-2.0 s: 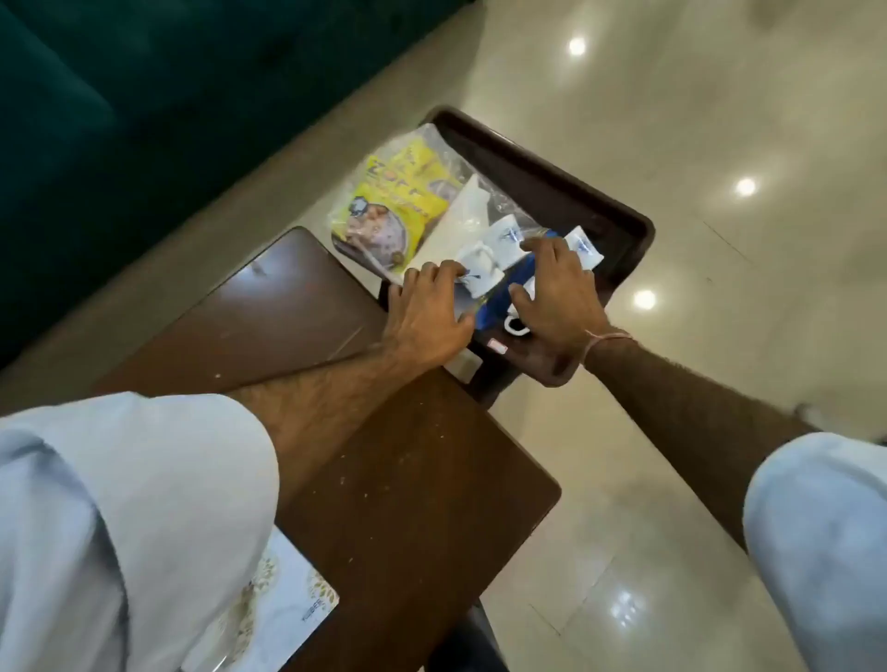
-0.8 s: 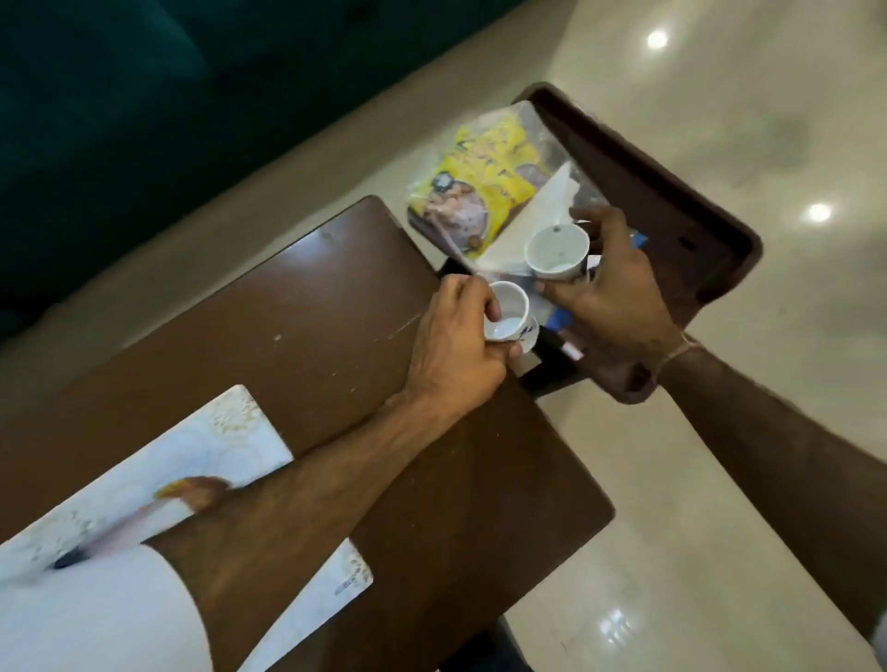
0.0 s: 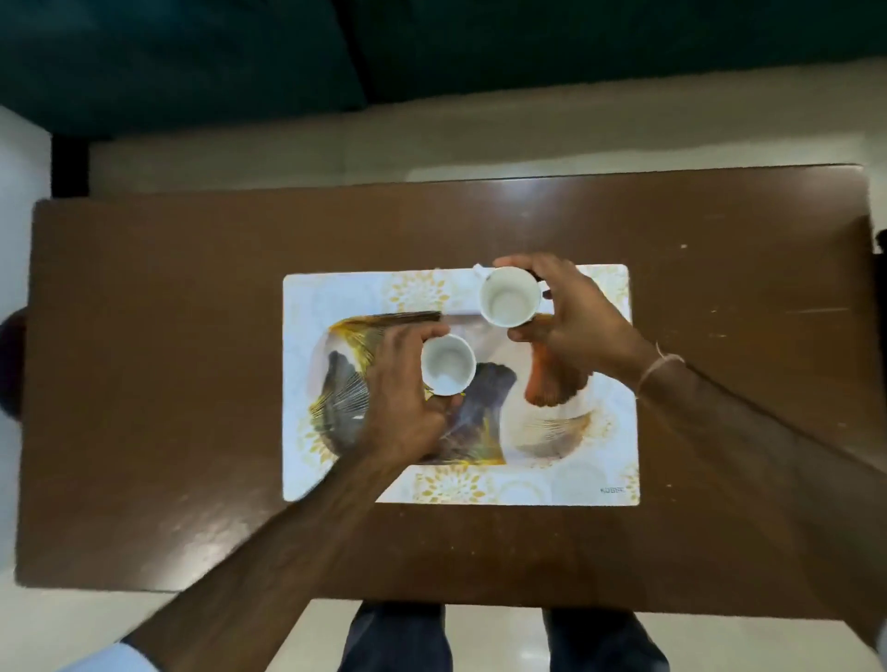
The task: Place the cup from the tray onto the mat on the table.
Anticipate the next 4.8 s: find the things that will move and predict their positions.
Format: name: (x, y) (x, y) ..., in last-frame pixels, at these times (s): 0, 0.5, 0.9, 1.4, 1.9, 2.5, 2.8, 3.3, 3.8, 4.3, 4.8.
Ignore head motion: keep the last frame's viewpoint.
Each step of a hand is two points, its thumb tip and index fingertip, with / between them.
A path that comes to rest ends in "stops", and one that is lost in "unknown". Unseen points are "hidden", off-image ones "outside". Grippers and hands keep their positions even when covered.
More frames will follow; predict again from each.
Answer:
small white cup: (448, 364) (414, 431) (433, 419) stops
small white cup: (510, 296) (389, 369) (412, 367) (420, 358) stops
small white cup: outside outside outside outside outside outside outside outside (845, 278) (568, 317) (482, 354)
small white cup: outside outside outside outside outside outside outside outside outside (671, 288) (546, 387)
left hand: (470, 388)/(444, 335) (423, 459)/(403, 395) (445, 448)/(405, 393) (466, 362)/(435, 304) (774, 309)/(775, 249) outside outside outside (850, 326)/(863, 238) (563, 352)/(589, 292) (481, 388)/(485, 324)
right hand: (509, 337)/(501, 266) (410, 381)/(375, 346) (436, 382)/(394, 346) (482, 325)/(471, 269) (835, 282)/(846, 237) outside outside outside outside (645, 323)/(684, 258) (517, 416)/(558, 357)

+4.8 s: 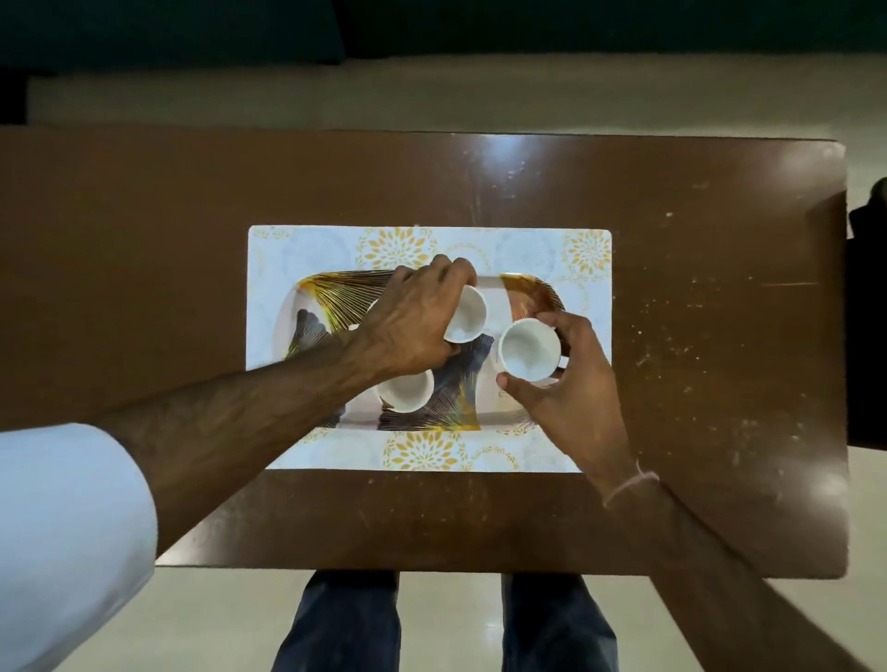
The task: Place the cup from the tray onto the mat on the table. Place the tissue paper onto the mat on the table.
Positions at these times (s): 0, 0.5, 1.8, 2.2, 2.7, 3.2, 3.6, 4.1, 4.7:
small white cup: (405, 387) (405, 387) (383, 378) (390, 379) stops
small white cup: (377, 310) (377, 310) (377, 310) (395, 318) (394, 324) hidden hidden hidden hidden
small white cup: (528, 349) (477, 373) (448, 383) stops
left hand: (461, 350)/(468, 283) (431, 347)/(449, 260) (367, 380)/(347, 373) (387, 372)/(393, 328) (399, 371)/(397, 337) (488, 275)/(473, 218) (684, 264)/(696, 200) outside outside
right hand: (497, 378)/(541, 318) (449, 400)/(495, 350) (451, 361)/(459, 338) (458, 363)/(462, 336) (454, 366)/(455, 334) (496, 277)/(517, 228) (743, 253)/(761, 212) outside outside

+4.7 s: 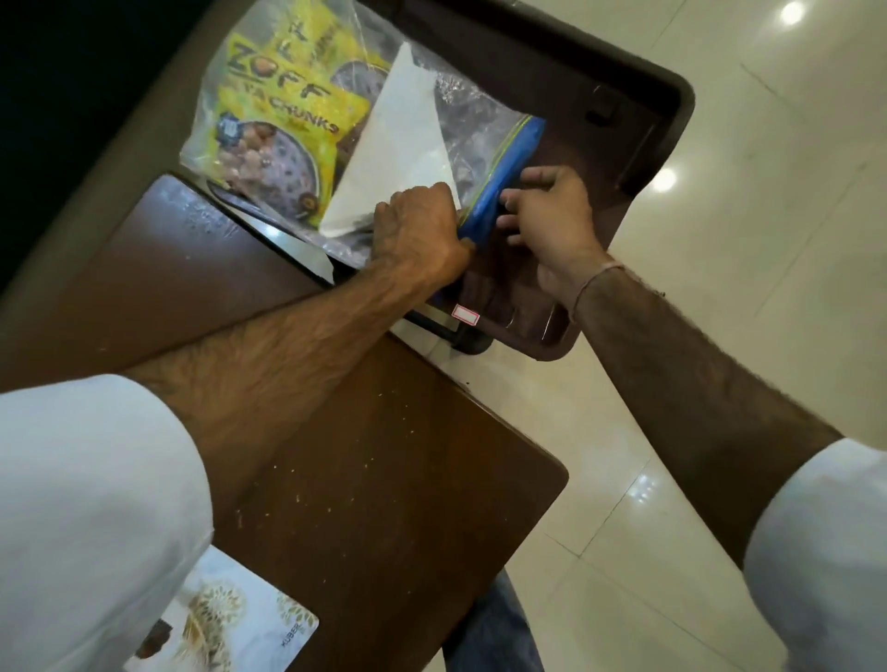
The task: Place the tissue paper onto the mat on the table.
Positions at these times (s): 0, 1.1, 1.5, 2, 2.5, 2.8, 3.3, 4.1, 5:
folded white tissue paper: (396, 150) (420, 92) (544, 224) (341, 527) outside outside outside outside (155, 643)
clear zip bag with blue seal: (363, 132) (367, 130) (371, 133) (411, 135) stops
left hand: (470, 236)/(443, 215) (419, 125)/(413, 137) (452, 198)/(434, 206) (324, 582)/(305, 559) outside outside outside outside outside
right hand: (508, 199)/(519, 178) (413, 154)/(420, 166) (543, 242)/(544, 213) (320, 557)/(292, 445) outside/(189, 638) outside/(113, 633) (138, 661)/(130, 604) (168, 669)/(141, 647) outside/(122, 607)

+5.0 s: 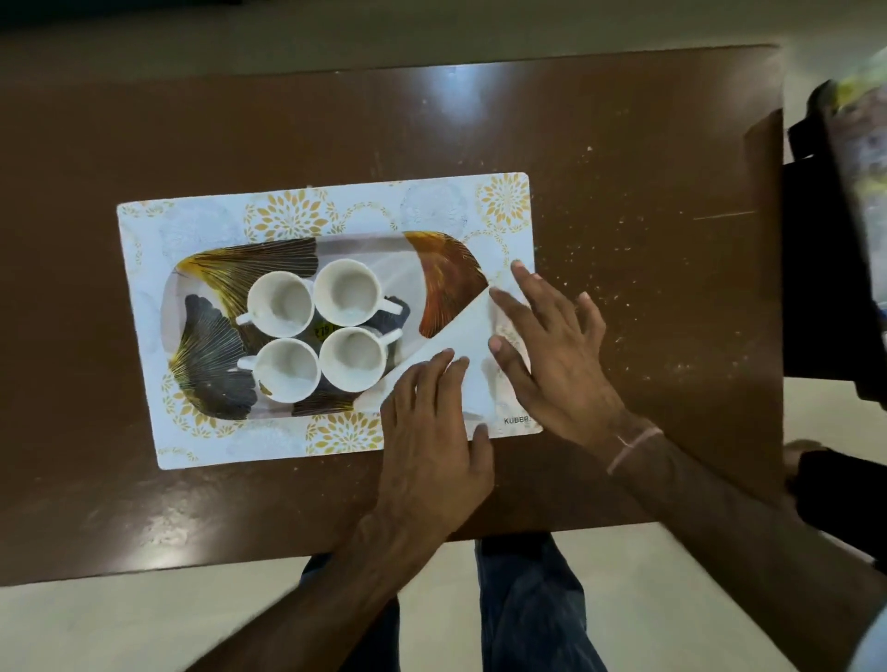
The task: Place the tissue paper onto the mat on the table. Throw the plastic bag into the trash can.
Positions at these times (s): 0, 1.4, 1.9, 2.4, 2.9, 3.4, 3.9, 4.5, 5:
clear zip bag with blue seal: (862, 173) outside (877, 186) (833, 176) (826, 113) (864, 88) outside hidden hidden
yellow soya chunks packet: (885, 122) (885, 122) outside outside outside outside outside hidden hidden
left hand: (487, 425)/(462, 363) outside outside outside outside/(837, 31) outside outside unknown

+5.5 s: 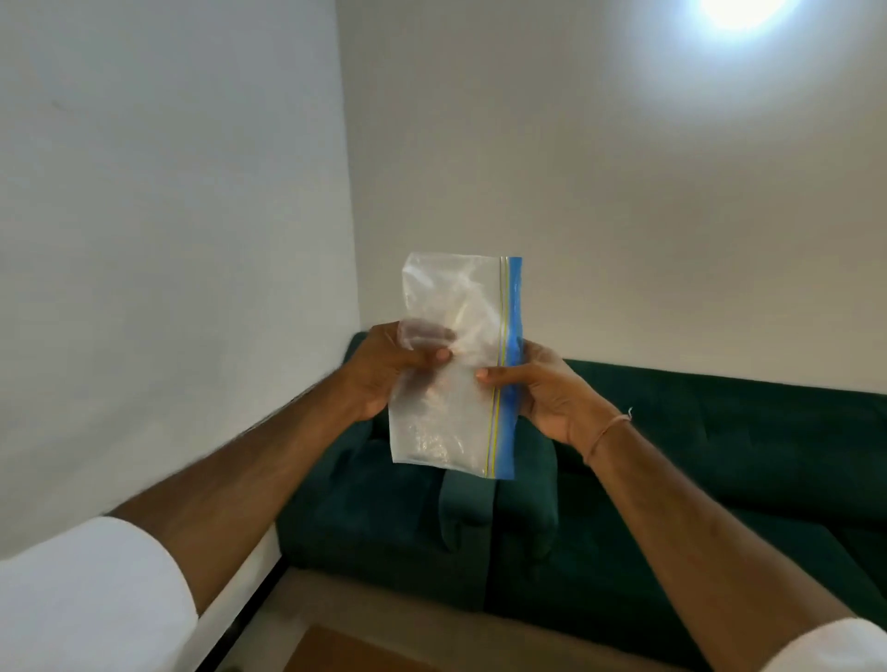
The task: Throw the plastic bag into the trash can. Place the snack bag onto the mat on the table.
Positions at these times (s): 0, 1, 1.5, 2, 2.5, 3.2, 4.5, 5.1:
clear zip bag with blue seal: (457, 366) (147, 592) outside outside outside outside hidden hidden
left hand: (449, 363)/(449, 339) (159, 591)/(169, 567) outside outside outside (163, 492)/(154, 464) (385, 335)/(378, 282) (615, 544)/(604, 490)
right hand: (475, 382)/(475, 356) (167, 577)/(190, 559) outside outside outside (170, 493)/(180, 458) (443, 333)/(454, 272) (678, 558)/(687, 506)

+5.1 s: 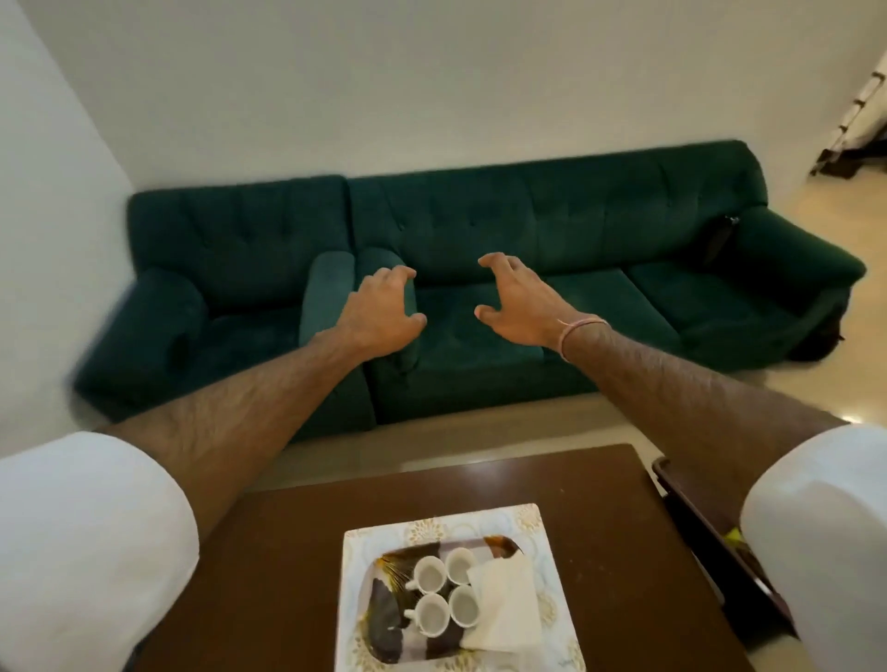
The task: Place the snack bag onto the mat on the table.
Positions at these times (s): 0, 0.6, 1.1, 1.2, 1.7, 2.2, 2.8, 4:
yellow soya chunks packet: hidden (795, 517) (782, 538) (782, 539) (820, 557) (718, 500) (534, 523) (515, 591)
yellow soya chunks packet: hidden (807, 530) (807, 530) (807, 530) (795, 506) (638, 468) (420, 510) (378, 615)
left hand: (423, 318)/(409, 272) (659, 462)/(650, 433) (746, 511)/(738, 503) (774, 508)/(756, 506) (781, 509)/(782, 503) (635, 453)/(625, 456) (414, 490)/(411, 495) (371, 595)/(371, 596)
right hand: (479, 311)/(485, 261) (716, 480)/(722, 467) (786, 551)/(815, 568) (783, 551)/(811, 574) (828, 576)/(820, 565) (728, 516)/(716, 504) (545, 530)/(537, 523) (532, 591)/(527, 586)

